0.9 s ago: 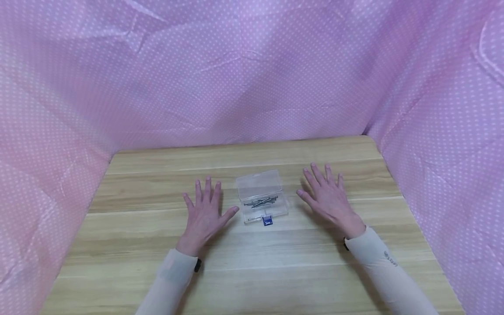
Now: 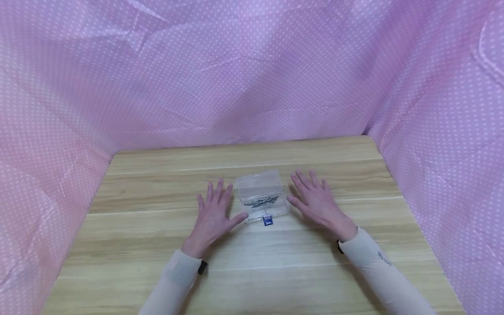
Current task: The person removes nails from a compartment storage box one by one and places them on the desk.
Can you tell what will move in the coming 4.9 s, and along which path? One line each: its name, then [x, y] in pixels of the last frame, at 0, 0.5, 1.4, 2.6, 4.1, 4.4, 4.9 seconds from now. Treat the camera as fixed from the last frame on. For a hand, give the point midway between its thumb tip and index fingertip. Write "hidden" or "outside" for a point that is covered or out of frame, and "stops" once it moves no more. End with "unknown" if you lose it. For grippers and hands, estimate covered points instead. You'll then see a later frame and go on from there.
left hand: [236, 201] [242, 205] [244, 213] stops
right hand: [290, 187] [282, 194] [281, 200] [282, 198] [265, 204] stops

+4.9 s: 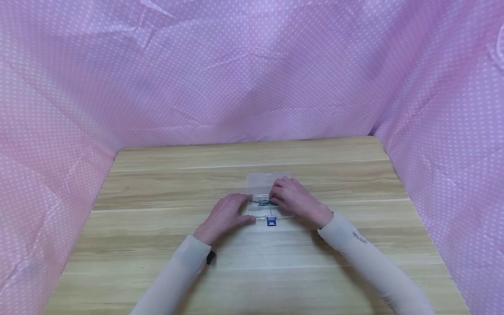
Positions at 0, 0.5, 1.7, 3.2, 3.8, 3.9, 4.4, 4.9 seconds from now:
long dark metal nail: hidden [272, 198] [303, 191] [312, 191] [314, 193] stops
right hand: [270, 201] [273, 201] [307, 194] [315, 192] stops

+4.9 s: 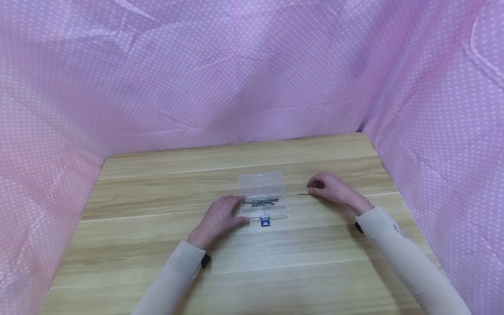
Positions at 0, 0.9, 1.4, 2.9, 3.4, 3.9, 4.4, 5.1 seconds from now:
right hand: [309, 190] [301, 186] [291, 188] [264, 202] [263, 204] [264, 204] [265, 203] [268, 201]

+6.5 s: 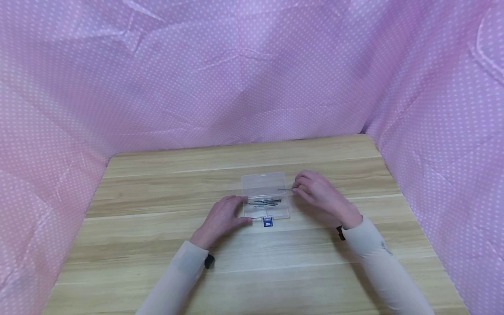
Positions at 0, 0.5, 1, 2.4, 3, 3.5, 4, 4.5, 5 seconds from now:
long dark metal nail: [288, 189] [297, 188] [305, 187] [310, 191] stops
right hand: [293, 191] [302, 189] [310, 189] [313, 191] [312, 189] [302, 189] [285, 195] [273, 200] [268, 203]

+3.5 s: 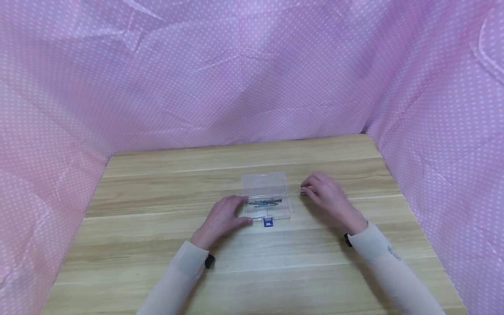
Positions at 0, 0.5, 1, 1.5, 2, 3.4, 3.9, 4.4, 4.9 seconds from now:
long dark metal nail: hidden hidden hidden hidden hidden [274, 197] [280, 192] [288, 186] [302, 184]
right hand: [302, 189] [286, 195] [273, 201] [269, 203] [267, 204] [268, 201] [273, 194] [284, 190] [299, 187]

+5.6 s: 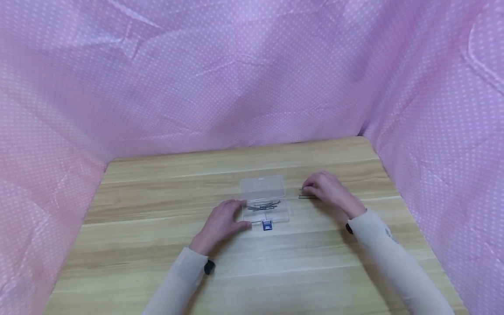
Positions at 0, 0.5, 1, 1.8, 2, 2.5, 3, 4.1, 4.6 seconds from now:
right hand: [303, 190] [304, 193] [304, 194] [300, 189] [296, 193] [285, 200] [277, 204] [273, 208] [273, 208]

